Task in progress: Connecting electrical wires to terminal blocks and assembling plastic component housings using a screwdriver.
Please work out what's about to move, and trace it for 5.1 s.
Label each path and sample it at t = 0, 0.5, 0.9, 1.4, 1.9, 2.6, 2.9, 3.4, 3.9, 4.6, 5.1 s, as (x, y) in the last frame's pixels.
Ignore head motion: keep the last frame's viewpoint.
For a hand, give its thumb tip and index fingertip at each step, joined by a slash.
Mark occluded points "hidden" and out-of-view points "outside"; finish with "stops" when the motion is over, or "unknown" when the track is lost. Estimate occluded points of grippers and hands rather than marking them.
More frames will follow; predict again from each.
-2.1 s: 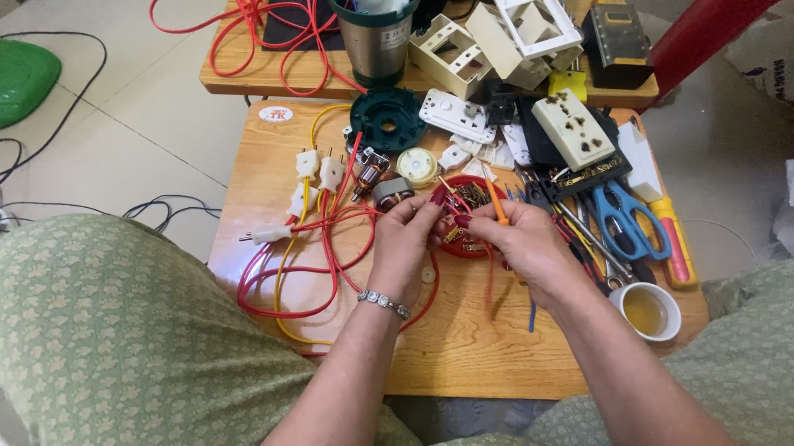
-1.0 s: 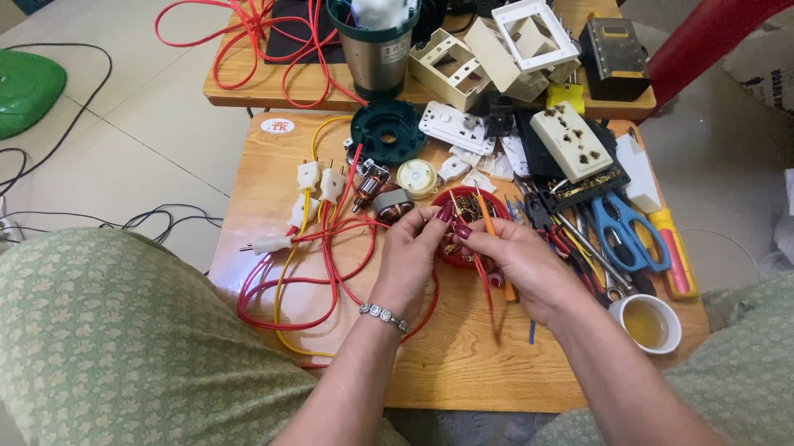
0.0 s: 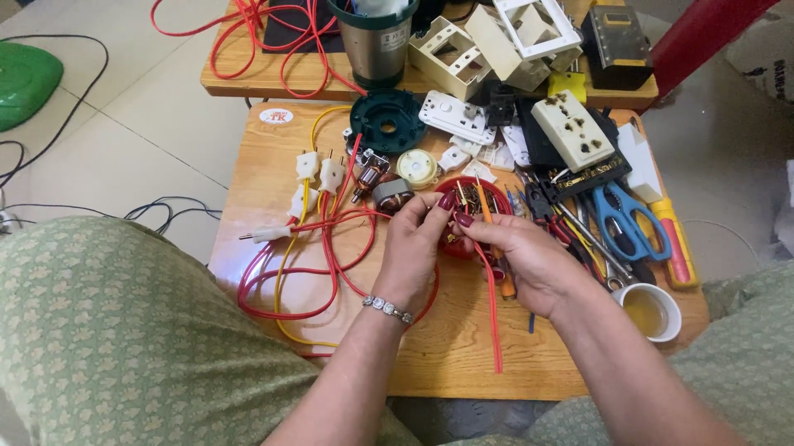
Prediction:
orange screwdriver: (491, 228) (514, 226) (522, 217) (511, 214) (502, 213) stops
short red wire with plug pins: (489, 271) (493, 251) (498, 241) (488, 248) (486, 250) (483, 253) (484, 255) (485, 254) (492, 254) (490, 251) (486, 251)
left hand: (447, 200)/(455, 202) (432, 198)/(441, 194) (441, 214)/(447, 180) (430, 201)/(430, 193) (422, 193)/(427, 195) (427, 190)/(426, 192) (433, 190)/(428, 189) (434, 188)/(429, 187) (435, 187)/(432, 176) (437, 198)/(432, 190) (438, 202)/(435, 193)
right hand: (469, 226)/(468, 232) (479, 215)/(481, 209) (484, 205)/(491, 198) (469, 219)/(473, 212) (470, 226)/(469, 218) (466, 228)/(465, 223) (464, 230)/(463, 225) (465, 229)/(462, 224) (472, 223)/(468, 217) (468, 227)/(470, 219) (464, 230)/(468, 219)

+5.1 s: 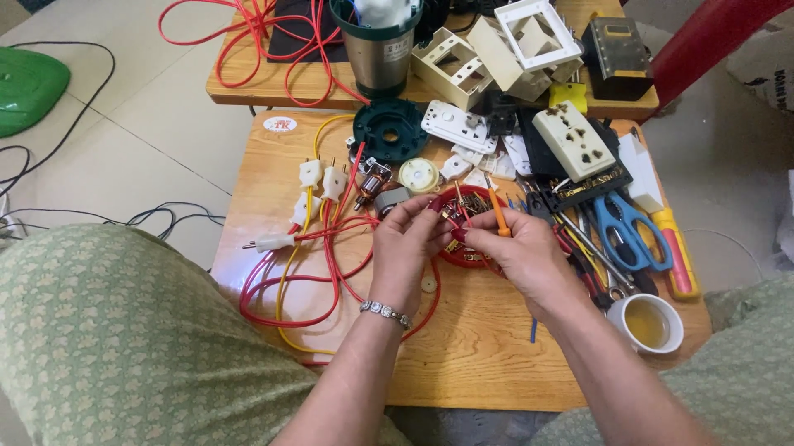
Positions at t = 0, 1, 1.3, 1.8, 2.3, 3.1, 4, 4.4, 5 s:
orange screwdriver: (500, 219) (503, 219) (508, 215) (506, 222) (498, 227) (493, 235) (498, 244) stops
short red wire with plug pins: (485, 259) (492, 262) (493, 269) (456, 271) (458, 273) (456, 281) (453, 284) stops
left hand: (437, 209)/(435, 201) (446, 213)/(446, 207) (445, 205)/(448, 203) (438, 210)/(442, 206) (435, 212)/(437, 208) (440, 217)/(442, 214) (440, 222)/(443, 217) stops
right hand: (463, 238)/(467, 227) (454, 238)/(463, 227) (462, 234)/(472, 221) (458, 223)/(466, 216) (517, 253)/(495, 225) (516, 254)/(495, 239) (507, 270)/(500, 243) (516, 250)/(510, 269) (520, 251)/(502, 264)

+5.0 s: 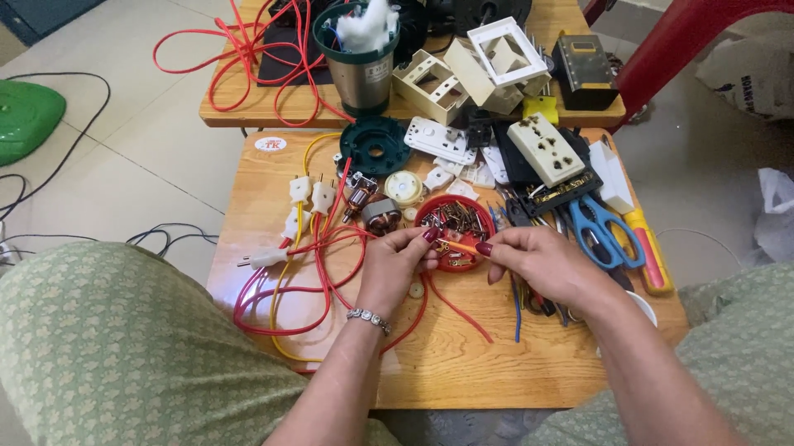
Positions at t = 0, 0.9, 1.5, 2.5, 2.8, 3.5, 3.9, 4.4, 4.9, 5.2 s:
orange screwdriver: (474, 250) (474, 256) (470, 257) (480, 232) (482, 236) (467, 241) (463, 241) (459, 242) (470, 237) (455, 237)
short red wire with plug pins: (437, 291) (439, 297) (434, 300) (446, 275) (463, 273) (453, 276) (449, 278) (449, 278) (435, 274) (430, 276)
left hand: (426, 235)/(429, 231) (432, 242)/(435, 236) (428, 244)/(431, 239) (414, 215)/(421, 213) (412, 208)/(419, 207) (425, 219)/(421, 214) (431, 212)/(429, 211) (413, 211)/(415, 212) (425, 214)/(425, 215) (420, 222)/(422, 220)
right hand: (499, 256)/(484, 270) (494, 260)/(473, 263) (488, 268)/(461, 251) (461, 247)/(456, 248) (445, 244)/(446, 240) (437, 256)/(437, 252) (433, 258)/(433, 253) (430, 258)/(431, 253) (472, 249)/(463, 225) (455, 242)/(447, 225)

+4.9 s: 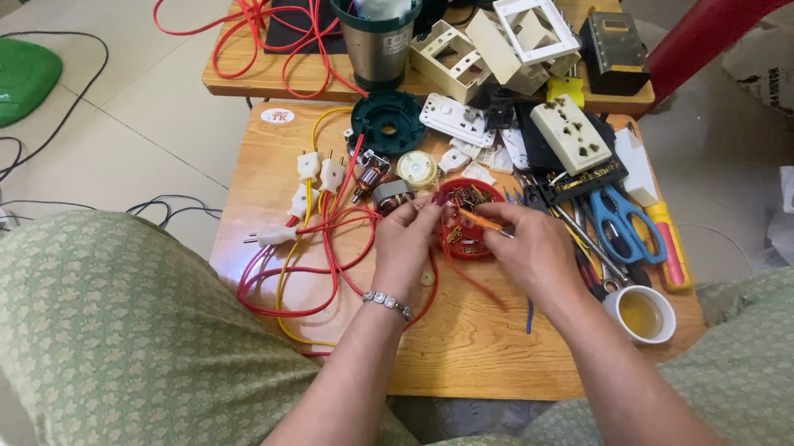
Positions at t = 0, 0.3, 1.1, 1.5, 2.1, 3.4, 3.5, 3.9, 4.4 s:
orange screwdriver: (488, 224) (471, 222) (481, 247) stops
short red wire with plug pins: (450, 261) (445, 263) (451, 253) (451, 256) (449, 257) (453, 259) (454, 263) (442, 276) (452, 283)
white plastic plug housing half: hidden hidden hidden hidden (499, 167) (480, 183) (484, 190) (482, 211) (481, 213)
left hand: (443, 198)/(442, 200) (436, 206)/(437, 205) (439, 201)/(441, 194) (441, 204)/(443, 197) (440, 201)/(443, 199) (444, 206)/(445, 201) (443, 207)/(446, 202) (453, 214)/(451, 206) (472, 227)/(476, 218)
right hand: (490, 237)/(480, 211) (472, 229)/(464, 211) (507, 187)/(492, 178) (502, 165)/(499, 158) (492, 172)/(502, 170) (489, 197)/(492, 183) (500, 203)/(495, 188) (507, 229)/(497, 211) (496, 222)/(493, 203)

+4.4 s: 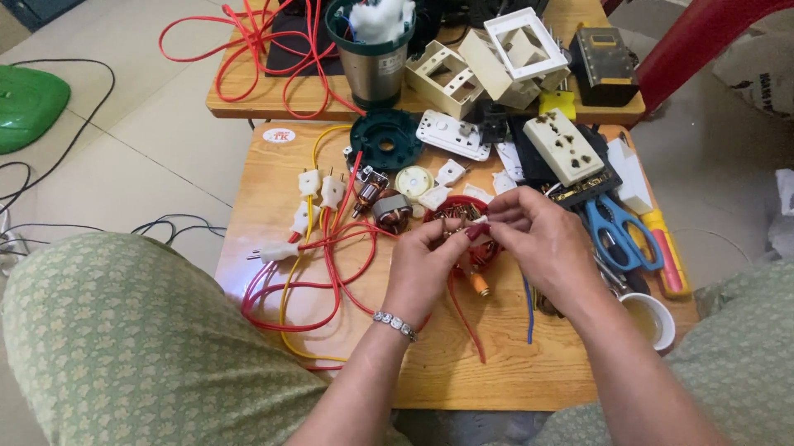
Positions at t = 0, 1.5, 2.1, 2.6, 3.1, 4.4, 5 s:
short red wire with plug pins: (452, 292) (438, 241) (472, 263) (477, 258) (473, 250) (472, 238) (475, 237)
white plastic plug housing half: (479, 223) (416, 198) (439, 201) (444, 205) (439, 202) (453, 205) (453, 204)
left hand: (470, 236)/(474, 227) (403, 198)/(405, 198) (443, 208)/(427, 190) (446, 210)/(434, 190) (438, 211)/(424, 195) (443, 198)/(438, 190) (441, 202)/(435, 190)
right hand: (494, 231)/(490, 212) (449, 248)/(444, 239) (469, 216)/(466, 213) (464, 229)/(467, 206) (462, 228)/(470, 213) (463, 235)/(477, 213) (473, 225)/(481, 201)

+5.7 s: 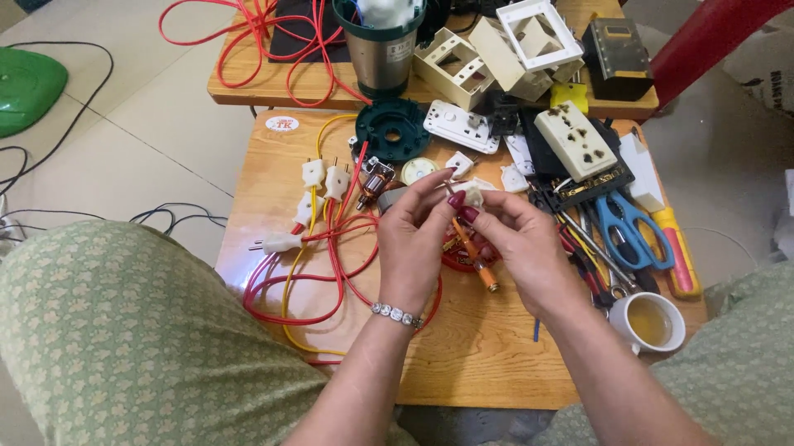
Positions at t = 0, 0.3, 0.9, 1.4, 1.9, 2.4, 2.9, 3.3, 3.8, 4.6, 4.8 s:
short red wire with plug pins: (479, 235) (482, 234) (478, 235) (477, 227) (477, 228) (480, 247) (487, 251) (492, 247) (483, 215) (508, 246) (498, 253)
white plastic plug housing half: (470, 196) (477, 197) (463, 196) (454, 205) (457, 204) (454, 201) (451, 200) (457, 196) (451, 200) (448, 200) (456, 195)
left hand: (462, 197)/(454, 169) (474, 205)/(471, 172) (460, 201)/(456, 176) (457, 201)/(441, 182) (459, 203)/(444, 182) (455, 200)/(441, 178) (452, 200)/(439, 182) (455, 209)/(448, 173) (447, 207)/(445, 173) (443, 208)/(438, 174) (450, 207)/(445, 173)
right hand: (466, 213)/(467, 197) (471, 219)/(470, 201) (462, 221)/(461, 208) (473, 208)/(478, 187) (474, 211)/(471, 204) (475, 218)/(465, 210) (465, 231)/(475, 199) (473, 225)/(480, 191) (473, 222)/(482, 189) (488, 199)/(488, 196) (470, 206)/(480, 205)

